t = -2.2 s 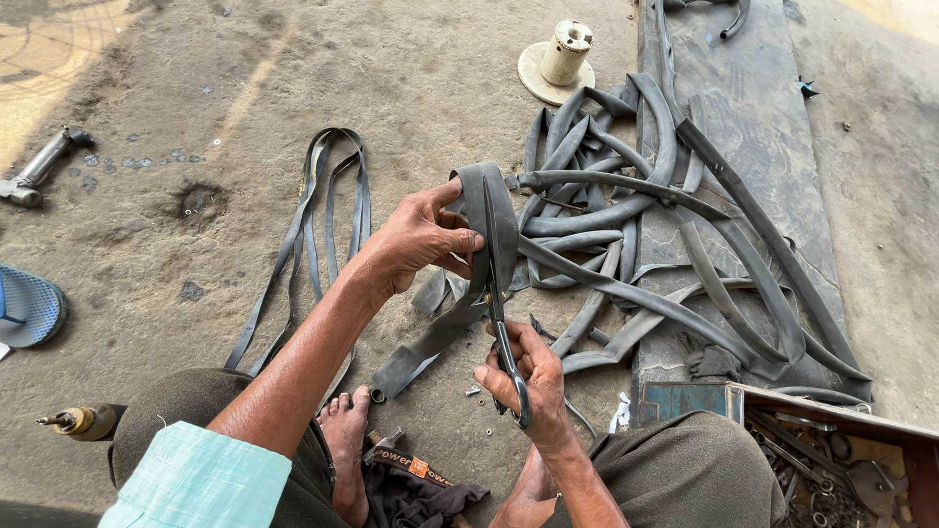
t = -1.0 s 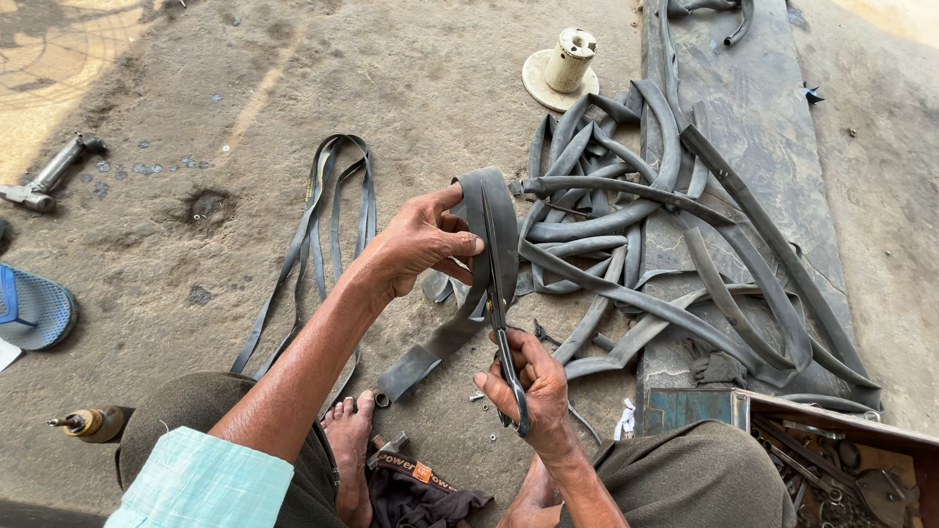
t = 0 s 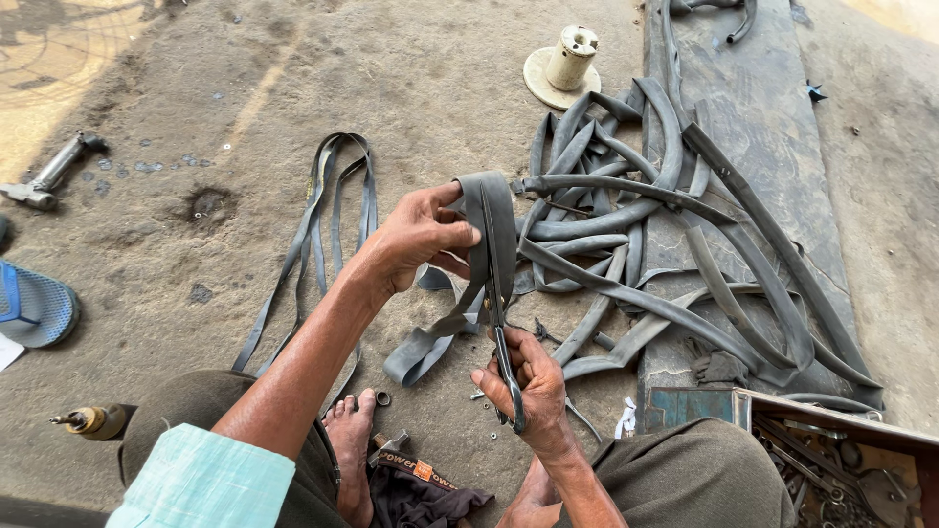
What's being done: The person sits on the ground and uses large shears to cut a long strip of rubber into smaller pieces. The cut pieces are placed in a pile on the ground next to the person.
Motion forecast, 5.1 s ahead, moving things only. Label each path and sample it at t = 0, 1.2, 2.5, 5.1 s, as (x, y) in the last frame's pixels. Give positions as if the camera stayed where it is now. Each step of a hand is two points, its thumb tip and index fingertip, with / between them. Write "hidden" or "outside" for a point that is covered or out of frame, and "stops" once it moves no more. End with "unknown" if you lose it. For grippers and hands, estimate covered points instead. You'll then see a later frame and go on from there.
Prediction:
long flat grey rubber strip: (489, 223) (482, 220) (489, 225) (519, 228)
left hand: (477, 233)/(484, 198) (474, 225)/(478, 188) (481, 242)/(480, 197) (519, 221)/(525, 206)

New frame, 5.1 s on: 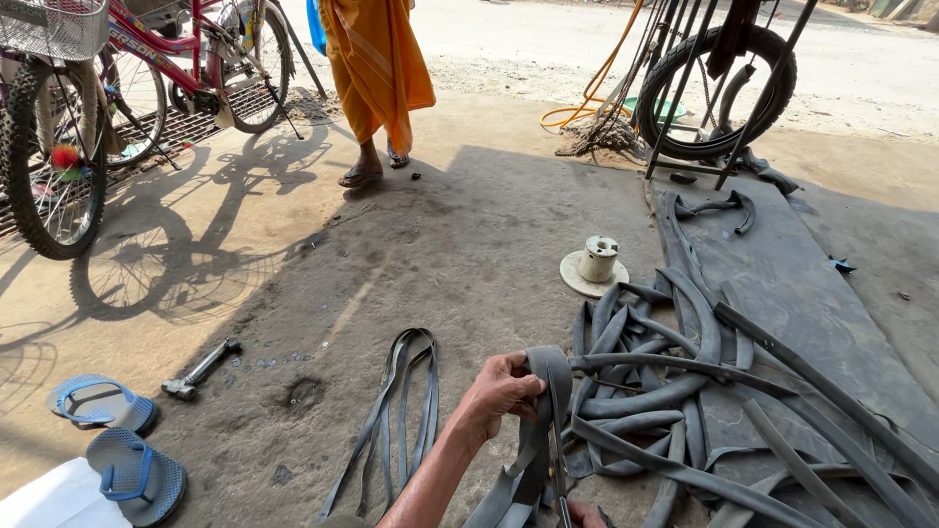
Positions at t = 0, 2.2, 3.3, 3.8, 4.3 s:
large metal shears: hidden (564, 420) (545, 461) stops
long flat grey rubber strip: (546, 389) (544, 351) (535, 372) stops
left hand: (544, 382)/(550, 368) (532, 356)/(525, 327) (528, 389)/(536, 348) (521, 388)/(533, 356) (524, 384)/(531, 358)

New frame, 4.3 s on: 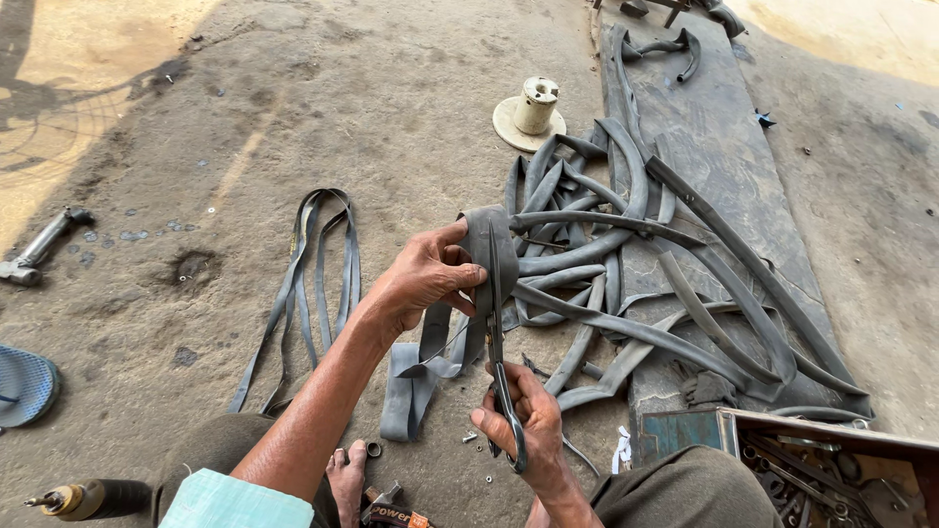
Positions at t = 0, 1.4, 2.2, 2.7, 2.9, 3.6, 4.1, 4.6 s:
long flat grey rubber strip: (491, 257) (485, 260) (475, 254) (476, 256) (471, 258) (474, 260) (467, 256) (467, 254)
left hand: (484, 269)/(490, 241) (480, 276)/(486, 242) (466, 267)/(472, 231) (468, 273)/(472, 231) (461, 259)/(467, 235) (467, 278)/(474, 246) (459, 264)/(466, 233) (461, 276)/(465, 235)

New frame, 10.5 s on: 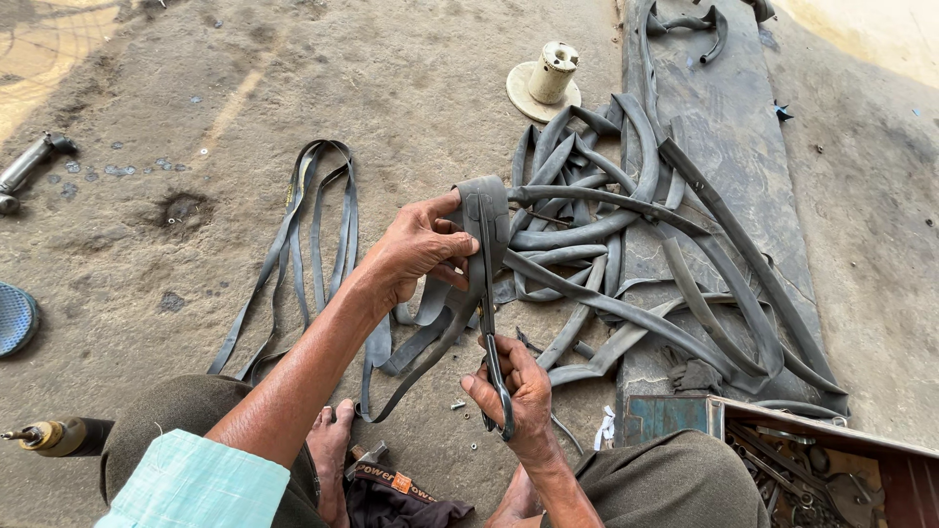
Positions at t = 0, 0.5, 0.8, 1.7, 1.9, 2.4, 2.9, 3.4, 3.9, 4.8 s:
left hand: (475, 247)/(483, 209) (468, 230)/(472, 201) (480, 249)/(476, 206) (478, 247)/(484, 202) (479, 248)/(485, 201) (472, 230)/(479, 203) (468, 228)/(475, 184) (479, 247)/(483, 200) (467, 226)/(475, 197) (467, 237)/(475, 194)

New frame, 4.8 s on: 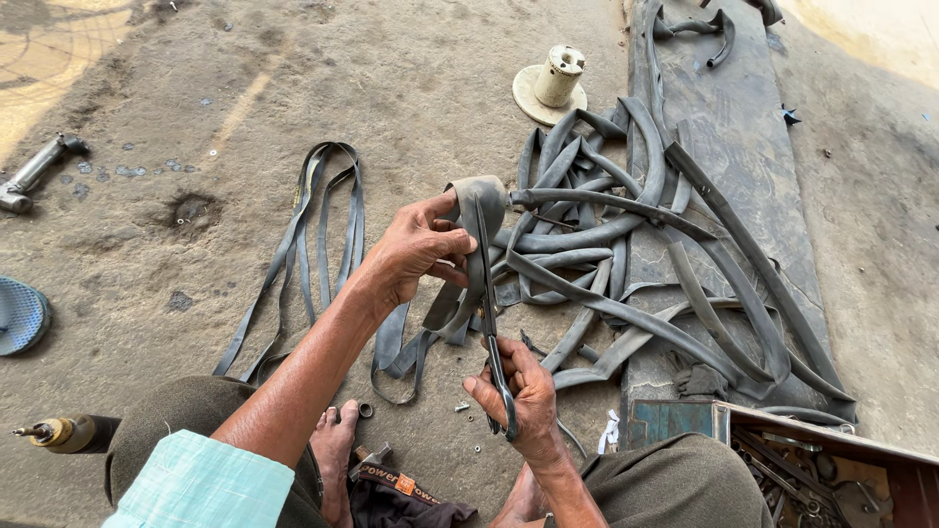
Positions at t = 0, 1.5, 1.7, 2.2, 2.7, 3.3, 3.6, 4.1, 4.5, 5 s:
left hand: (471, 242)/(479, 200) (473, 242)/(479, 206) (472, 244)/(480, 205) (467, 224)/(472, 199) (475, 242)/(483, 206) (462, 225)/(463, 194) (471, 242)/(479, 209) (460, 219)/(467, 203) (471, 246)/(480, 211) (465, 230)/(472, 211)

